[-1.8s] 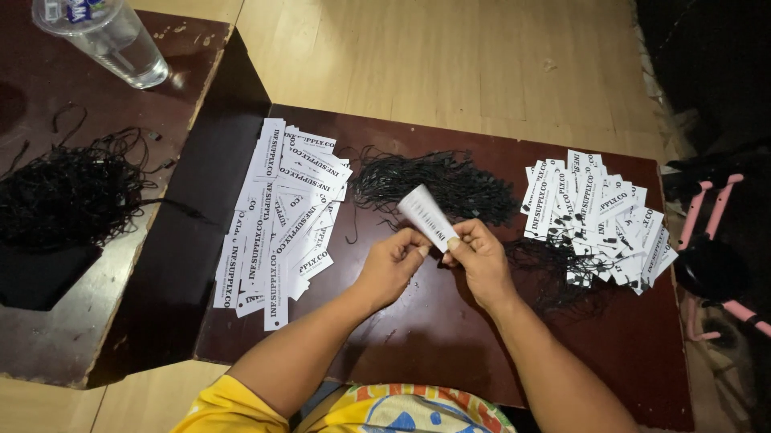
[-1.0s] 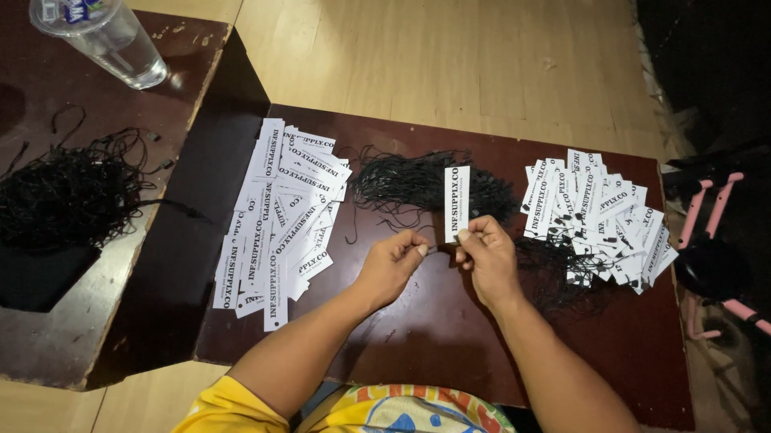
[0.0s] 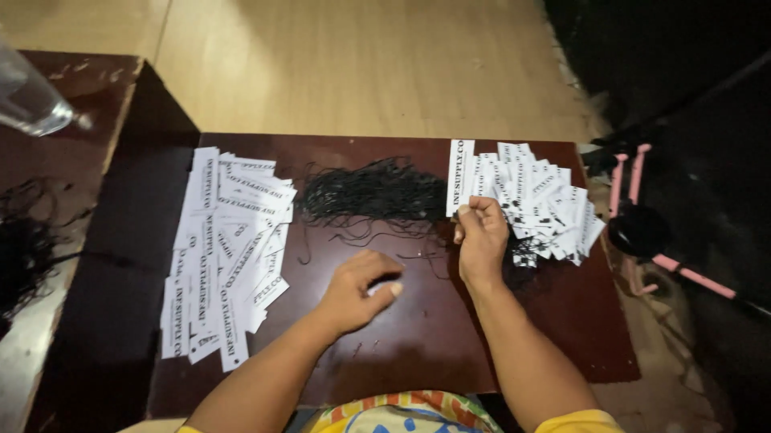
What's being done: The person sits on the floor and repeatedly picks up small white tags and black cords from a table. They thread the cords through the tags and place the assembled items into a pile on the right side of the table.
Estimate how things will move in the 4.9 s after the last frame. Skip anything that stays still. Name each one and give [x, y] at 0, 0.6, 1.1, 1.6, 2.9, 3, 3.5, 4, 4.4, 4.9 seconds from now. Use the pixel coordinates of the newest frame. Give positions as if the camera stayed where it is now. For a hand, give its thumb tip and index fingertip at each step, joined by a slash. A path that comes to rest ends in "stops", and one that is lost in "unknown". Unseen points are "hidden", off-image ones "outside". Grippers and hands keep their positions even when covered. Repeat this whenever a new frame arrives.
white printed hang tag: [460, 178] [562, 194] [567, 208] [565, 219] hidden hidden hidden hidden hidden hidden
left hand: [403, 286]/[404, 273] [383, 259]/[388, 256] [381, 257]/[387, 255] [364, 244]/[372, 241] [372, 258]/[373, 253] [372, 257]/[373, 252] [376, 254]/[376, 252] [386, 261]/[377, 259] [403, 258]/[410, 225] [378, 235]/[378, 232]
right hand: [463, 209]/[468, 206] [574, 223]/[579, 209] [567, 218]/[564, 216] [441, 238]/[439, 234] [434, 241]/[437, 237] [433, 239]/[438, 236] [437, 239]/[443, 238] [438, 241]/[433, 240] [410, 245]/[403, 241] [451, 221]/[448, 216]

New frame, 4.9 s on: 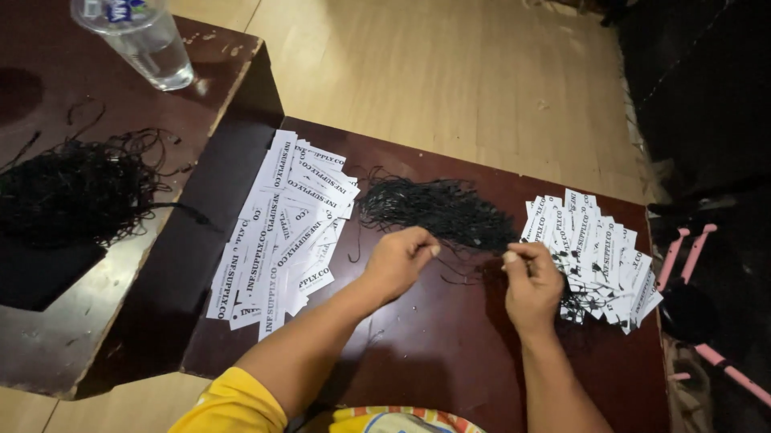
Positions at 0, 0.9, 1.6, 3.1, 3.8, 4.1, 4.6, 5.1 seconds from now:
white printed hang tag: [278, 164] [278, 164] [278, 164] [273, 169] [301, 165] [296, 162] [326, 186] [304, 137]
thin black cord: [471, 255] [483, 266] [427, 297] [429, 316] [428, 315] [427, 316] [423, 317] [401, 311]
left hand: [435, 250]/[435, 247] [409, 222]/[413, 218] [449, 271]/[459, 251] [295, 190]/[280, 167] [289, 177]/[289, 188] [278, 180]/[285, 178] [315, 210]/[310, 195] [305, 159]/[291, 150]
right hand: [512, 255]/[511, 249] [544, 251]/[553, 243] [454, 278]/[457, 271] [448, 278]/[447, 284] [444, 280]/[444, 286] [443, 280]/[442, 286] [434, 275]/[434, 281] [383, 313]/[381, 321]

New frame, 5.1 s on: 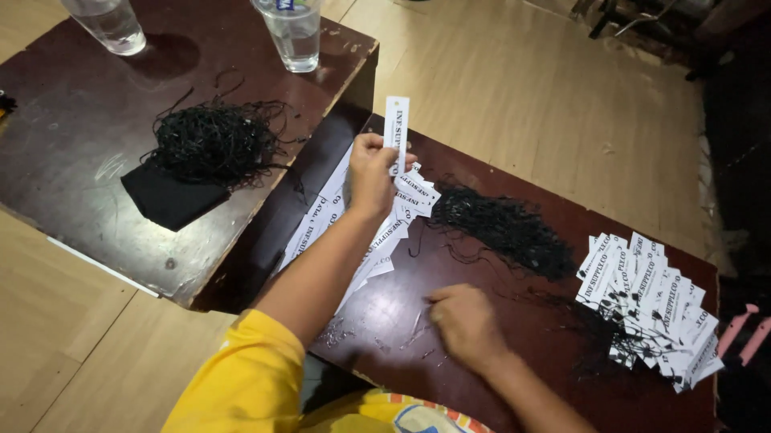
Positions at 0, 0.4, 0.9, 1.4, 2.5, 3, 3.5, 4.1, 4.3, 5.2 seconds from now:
white printed hang tag: [395, 136] [400, 138] [434, 171] [469, 234] [501, 274] [499, 287] [498, 289] [495, 293] stops
thin black cord: [454, 313] [439, 304] [420, 292] [460, 288] [479, 305] [481, 310] stops
left hand: [395, 155]/[384, 145] [402, 149]/[391, 141] [433, 180]/[427, 174] [470, 224]/[477, 220] [505, 271]/[512, 255] [503, 273]/[512, 262] [494, 269]/[500, 267] [493, 268]/[494, 272] stops
right hand: [439, 310]/[434, 318] [368, 289]/[380, 293] [422, 250]/[420, 258] [502, 266]/[497, 272] [529, 262]/[524, 266] [521, 264]/[519, 268] [512, 268]/[508, 273] [509, 271]/[504, 276] stops

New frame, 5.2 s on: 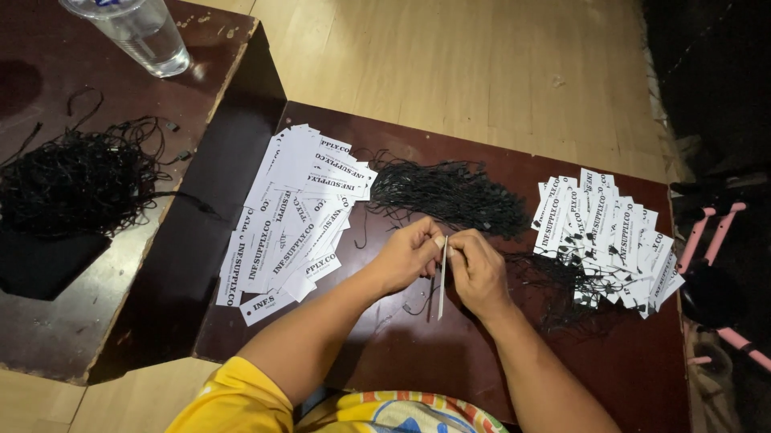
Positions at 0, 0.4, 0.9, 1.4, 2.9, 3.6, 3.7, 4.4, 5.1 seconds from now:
white printed hang tag: [442, 277] [442, 274] [441, 275] [422, 270] [431, 270] [441, 218] [441, 218] [447, 212] [447, 212]
thin black cord: [429, 291] [429, 291] [428, 292] [427, 292] [422, 293] [441, 273] [443, 270] [441, 249] [445, 251]
left hand: [442, 239]/[442, 249] [442, 243]/[443, 245] [440, 240]/[441, 246] [443, 239]/[443, 244] [432, 230]/[432, 236] [411, 207]/[408, 211] [416, 214]/[414, 216] [429, 223]/[428, 229] [437, 233]/[438, 227]
right hand: [452, 246]/[448, 249] [456, 245]/[452, 249] [451, 246]/[447, 246] [451, 245]/[448, 240] [449, 247]/[453, 250] [455, 244]/[458, 240] stops

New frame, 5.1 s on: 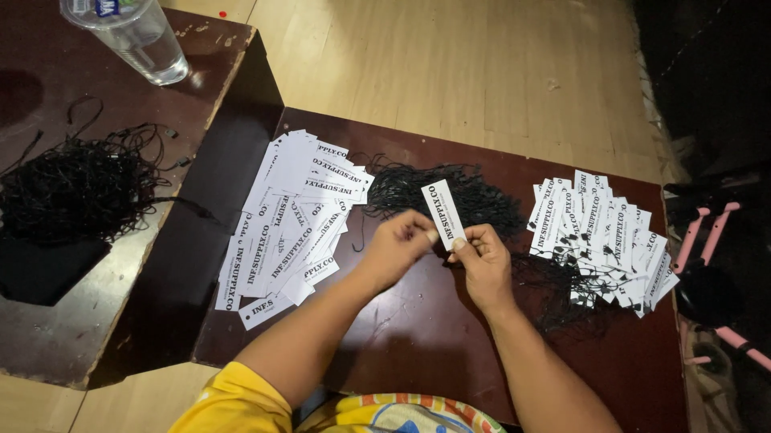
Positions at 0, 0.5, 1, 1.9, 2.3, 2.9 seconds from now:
white printed hang tag: [443, 214] [454, 209] [485, 199] [494, 206] [473, 211] [559, 196]
thin black cord: [442, 253] [444, 251] [463, 257] [467, 253] [468, 260] hidden
left hand: [434, 235]/[435, 230] [430, 238]/[425, 242] [445, 271]/[446, 270] [457, 279]/[462, 227] [460, 279]/[464, 239] [458, 291]/[464, 292]
right hand: [456, 240]/[458, 237] [465, 236]/[464, 234] [487, 230]/[487, 229] [495, 233]/[494, 234] [482, 238]/[482, 239] [546, 228]/[549, 233]

